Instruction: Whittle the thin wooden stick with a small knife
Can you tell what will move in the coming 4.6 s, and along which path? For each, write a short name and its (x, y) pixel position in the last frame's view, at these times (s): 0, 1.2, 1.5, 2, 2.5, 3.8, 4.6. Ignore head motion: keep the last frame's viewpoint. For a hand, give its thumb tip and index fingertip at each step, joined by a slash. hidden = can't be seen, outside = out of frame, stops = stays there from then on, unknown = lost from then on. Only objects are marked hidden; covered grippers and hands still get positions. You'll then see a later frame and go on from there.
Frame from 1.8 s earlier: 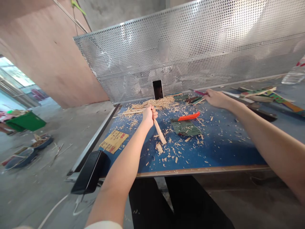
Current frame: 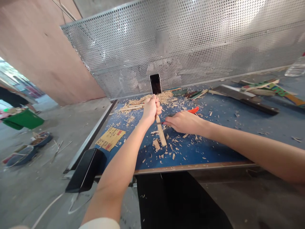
thin flat wooden stick: (159, 123) (159, 118) (158, 118) (159, 118) (155, 117) stops
left hand: (156, 91)/(156, 101) (153, 81)/(157, 92) (154, 80)/(157, 92) (153, 79)/(156, 93) (146, 82)/(149, 95) (149, 82)/(150, 96) (145, 85)/(147, 97)
right hand: (165, 124)/(171, 124) (169, 120)/(173, 122) (168, 120)/(171, 122) (167, 121)/(171, 122) (165, 123)/(168, 123) (165, 118)/(170, 119) (165, 121)/(166, 120)

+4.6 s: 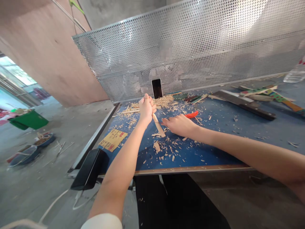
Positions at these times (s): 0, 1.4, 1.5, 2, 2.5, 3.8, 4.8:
thin flat wooden stick: (155, 119) (160, 128) (160, 127) (156, 125) (161, 127) (159, 125) (157, 124)
left hand: (147, 90)/(149, 101) (158, 109)/(156, 112) (158, 109)/(157, 112) (153, 107)/(151, 110) (156, 106)/(156, 110) (156, 103)/(156, 108) (156, 103)/(155, 107)
right hand: (166, 124)/(166, 123) (166, 129)/(171, 130) (167, 129)/(172, 130) (170, 125)/(174, 127) (165, 126)/(171, 127) (164, 121)/(169, 122) (164, 127)/(168, 129)

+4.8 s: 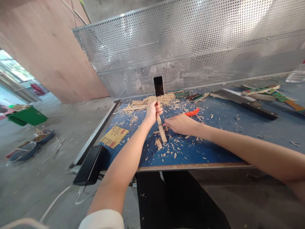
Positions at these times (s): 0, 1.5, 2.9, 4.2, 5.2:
left hand: (158, 100)/(158, 104) (162, 102)/(161, 105) (159, 93)/(158, 104) (157, 97)/(157, 105) (160, 95)/(160, 104)
right hand: (166, 125)/(169, 126) (171, 126)/(176, 129) (167, 121)/(171, 123) (167, 131)/(170, 130) (167, 126)/(170, 129)

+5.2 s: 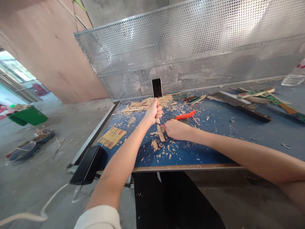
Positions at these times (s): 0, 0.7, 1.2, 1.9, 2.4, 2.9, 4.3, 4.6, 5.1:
small dark red knife: (164, 128) (163, 131) (163, 125) (163, 129) (165, 138) (163, 129) (163, 130) stops
left hand: (157, 97)/(157, 106) (156, 99)/(155, 107) (156, 100)/(155, 107) (155, 97)/(152, 106) (154, 97)/(152, 106) (153, 101)/(152, 106) stops
right hand: (163, 127)/(167, 130) (163, 130)/(167, 131) (162, 125)/(164, 125) (164, 128)/(168, 129) (167, 135)/(171, 137) (163, 128)/(166, 129) (166, 130)/(166, 130) (171, 132)/(167, 135) (172, 132)/(169, 136)

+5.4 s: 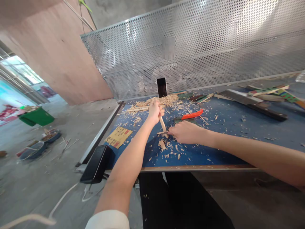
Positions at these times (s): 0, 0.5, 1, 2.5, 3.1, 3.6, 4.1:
small dark red knife: (169, 132) (174, 126) (171, 122) stops
left hand: (158, 98)/(158, 104) (155, 94)/(155, 101) (154, 93)/(152, 102) (159, 96)/(159, 107) (162, 95)/(161, 107) (162, 95)/(160, 107) (164, 98)/(158, 106)
right hand: (176, 133)/(173, 135) (174, 125)/(177, 125) (172, 124)/(170, 123) (169, 121)/(171, 125) (171, 124)/(169, 121) (172, 123)/(168, 118) (169, 122)/(171, 123)

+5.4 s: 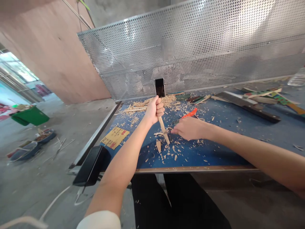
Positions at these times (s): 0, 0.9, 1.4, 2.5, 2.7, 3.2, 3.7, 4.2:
small dark red knife: (173, 132) (170, 123) hidden (167, 134) (167, 128) (167, 122) stops
left hand: (160, 95)/(155, 104) (161, 94)/(157, 104) (159, 96)/(155, 105) (158, 92)/(156, 103) (155, 92)/(153, 103) (155, 92)/(154, 104) (155, 92)/(153, 104) (152, 95)/(152, 105)
right hand: (171, 129)/(179, 133) (169, 122)/(174, 125) unknown

